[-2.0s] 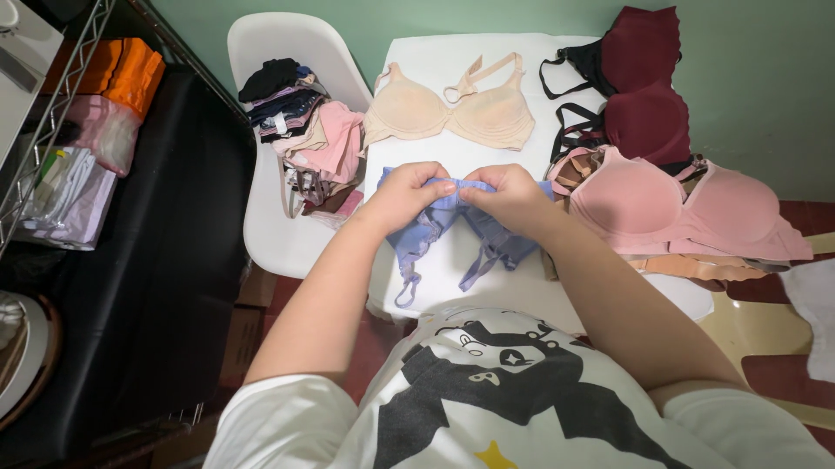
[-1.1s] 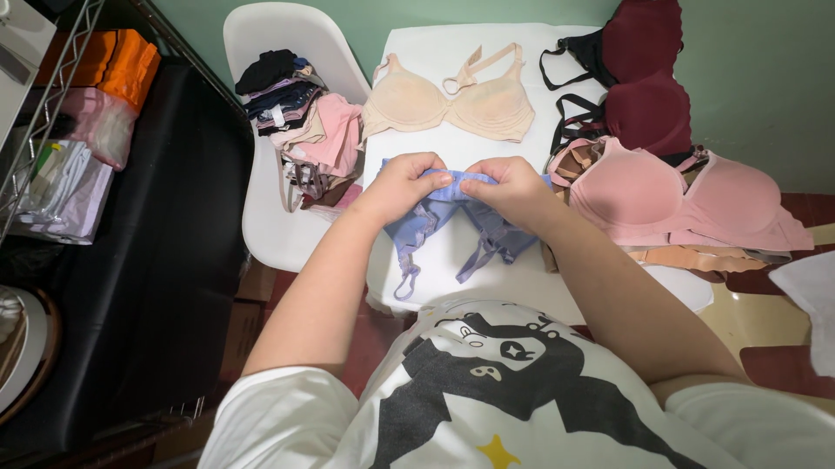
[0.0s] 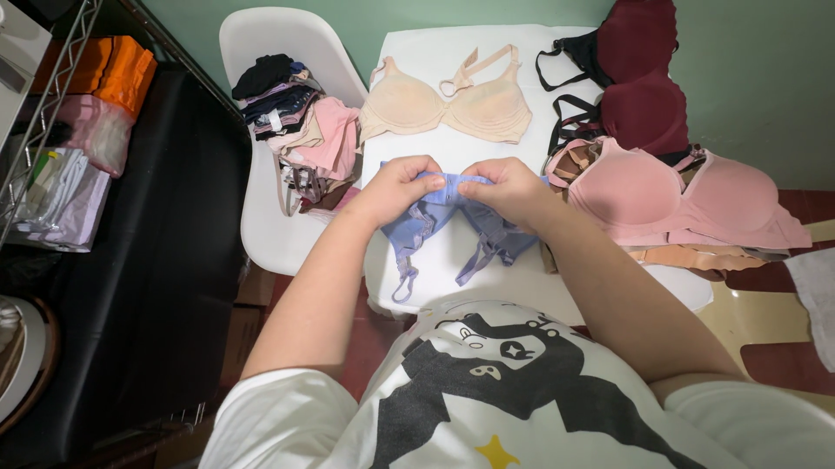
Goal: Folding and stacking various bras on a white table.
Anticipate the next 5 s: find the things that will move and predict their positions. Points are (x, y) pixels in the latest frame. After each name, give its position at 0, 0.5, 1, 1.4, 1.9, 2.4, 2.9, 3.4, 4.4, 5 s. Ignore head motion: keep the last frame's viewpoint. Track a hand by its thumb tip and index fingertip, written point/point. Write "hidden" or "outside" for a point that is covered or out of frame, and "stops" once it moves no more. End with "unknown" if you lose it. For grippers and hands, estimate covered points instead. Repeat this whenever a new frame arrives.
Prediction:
blue bra: (450, 203) (449, 199) (452, 199) (444, 208) (446, 195) (451, 145) (447, 204) (449, 201) (426, 213) (438, 228)
left hand: (444, 184)/(442, 186) (446, 191)/(440, 187) (447, 193)/(442, 192) (371, 195)/(365, 184) (389, 197)/(401, 182) (334, 159)/(328, 157) (381, 209)/(374, 189) (471, 219)/(450, 185) (477, 228)/(461, 189) (470, 174)/(474, 188)
right hand: (461, 189)/(455, 190) (457, 196)/(457, 192) (461, 200)/(458, 196) (522, 198)/(520, 200) (531, 165)/(527, 170) (573, 148)/(584, 147) (522, 271)/(522, 260) (497, 201)/(518, 197) (566, 143)/(565, 137) (547, 156)/(548, 158)

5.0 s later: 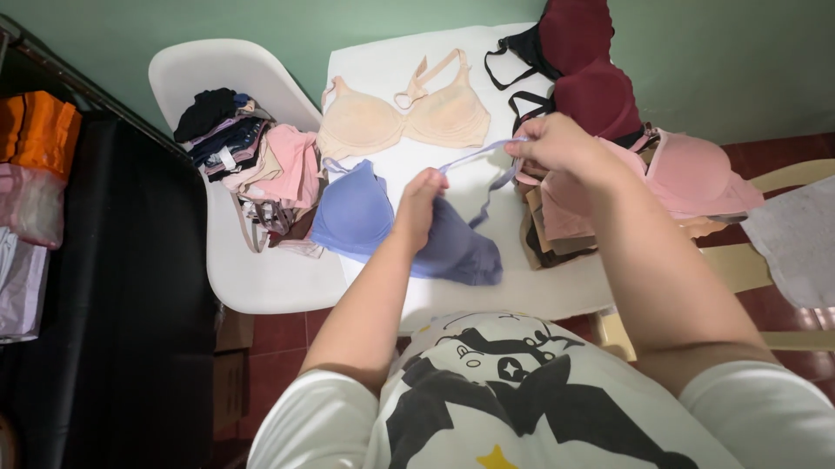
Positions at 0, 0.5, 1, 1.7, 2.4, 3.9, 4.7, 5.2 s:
blue bra: (415, 234) (418, 239) (421, 230) (406, 210) (415, 237) (395, 189) (407, 185) (428, 148)
left hand: (438, 177)/(444, 189) (396, 172)/(397, 188) (382, 165)/(382, 177) (322, 158)/(329, 172) (361, 161)/(365, 172) (314, 208)/(322, 205) (321, 212)/(313, 191) (316, 179)/(304, 146)
right hand: (509, 148)/(510, 149) (523, 126)/(521, 132) (535, 113)/(540, 114) (532, 149)/(530, 149) (508, 150)/(508, 165) (491, 175)/(495, 175) (488, 162)/(505, 145) (548, 90)/(533, 108)

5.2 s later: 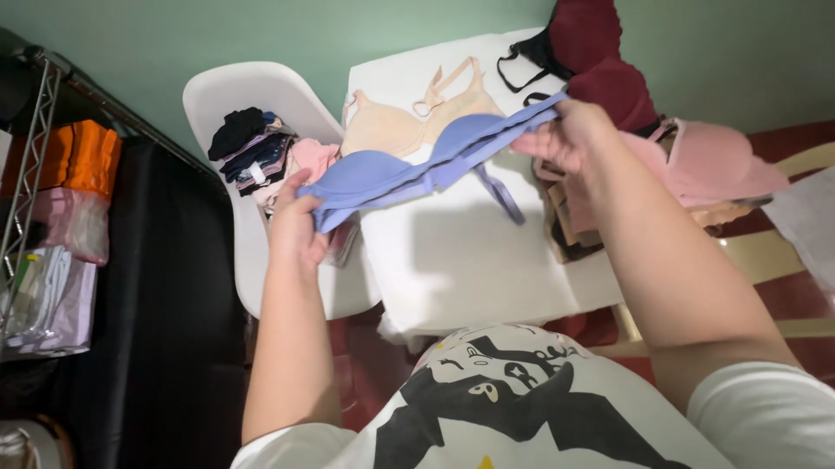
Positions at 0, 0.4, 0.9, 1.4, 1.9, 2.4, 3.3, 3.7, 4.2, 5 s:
blue bra: (428, 167) (557, 42) outside outside outside outside outside outside stops
beige bra: (424, 126) (424, 126) (424, 126) (424, 126) (424, 126) (424, 126) outside outside (470, 33) (534, 0)
left hand: (319, 201)/(306, 168) (443, 119)/(425, 81) (601, 74)/(607, 31) (634, 93)/(617, 86) (679, 54)/(650, 39) (634, 68)/(569, 57) (501, 94)/(484, 78) (466, 135)/(467, 124) (479, 175)/(484, 165) (462, 100)/(471, 96)
right hand: (548, 101)/(534, 119) outside outside outside outside outside/(612, 2) (591, 7)/outside (518, 85)/(512, 77) (493, 154)/(495, 131) (529, 128)/(531, 122)

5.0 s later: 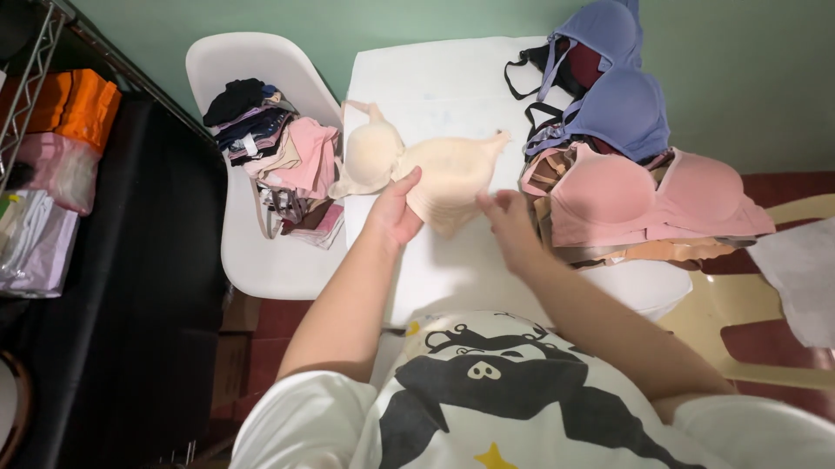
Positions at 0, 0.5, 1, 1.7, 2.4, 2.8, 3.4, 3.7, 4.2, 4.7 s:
beige bra: (420, 169) (447, 185) (451, 193) (478, 188) (437, 170) (436, 170) (453, 180) (465, 177) (465, 181) (454, 190)
left hand: (420, 167)/(432, 160) (423, 173)/(450, 160) (438, 185)/(438, 153) (410, 187)/(373, 165) (375, 202)/(363, 170) (392, 195)/(402, 148) (415, 177)/(408, 166) (432, 161)/(419, 164) (429, 176)/(439, 158) (410, 156)/(406, 166)
right hand: (481, 201)/(487, 192) (497, 178)/(469, 161) (512, 156)/(466, 156) (531, 132)/(492, 144) (491, 151)/(500, 117) (481, 162)/(480, 120) (495, 156)/(502, 130) (451, 192)/(446, 183) (480, 155)/(456, 155) (500, 165)/(492, 145)

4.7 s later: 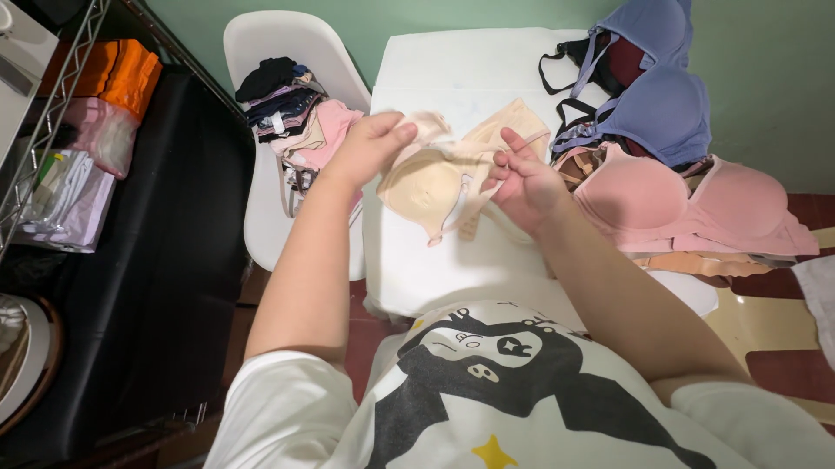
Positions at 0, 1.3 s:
left hand: (417, 132)/(414, 144) (442, 152)/(441, 148)
right hand: (508, 151)/(502, 130) (472, 145)/(468, 143)

